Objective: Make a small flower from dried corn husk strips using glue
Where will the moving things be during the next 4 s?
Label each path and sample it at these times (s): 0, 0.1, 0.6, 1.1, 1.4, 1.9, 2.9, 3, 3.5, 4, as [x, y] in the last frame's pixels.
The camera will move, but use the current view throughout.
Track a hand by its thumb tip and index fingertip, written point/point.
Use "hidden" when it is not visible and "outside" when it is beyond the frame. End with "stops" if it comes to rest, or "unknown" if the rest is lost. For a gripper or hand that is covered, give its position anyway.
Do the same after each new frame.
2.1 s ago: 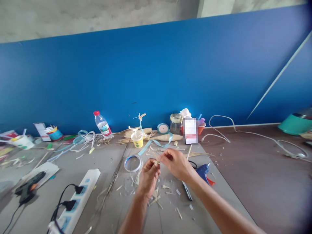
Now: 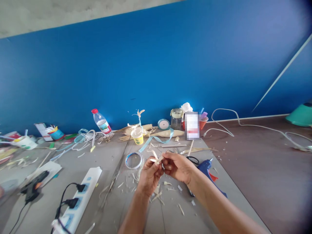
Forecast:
small corn husk flower: [157, 160] [156, 159] [156, 154] [158, 153] [161, 153] [165, 155] [170, 155] [169, 155] [169, 155] [149, 147]
left hand: [159, 163]/[156, 164] [159, 163]/[156, 165] [157, 160]/[157, 161] [159, 159]/[159, 161] [161, 160]/[160, 157] [165, 160]/[162, 157] [170, 164]/[168, 161] [170, 163]/[167, 160] [172, 165]/[169, 164] [152, 157]/[152, 154]
right hand: [162, 155]/[166, 159] [163, 154]/[166, 158] [170, 154]/[171, 160] [168, 162]/[167, 166] [167, 164]/[163, 160] [168, 162]/[164, 164] [171, 158]/[169, 162] [172, 157]/[170, 159] [170, 160]/[171, 163] [171, 164]/[167, 164]

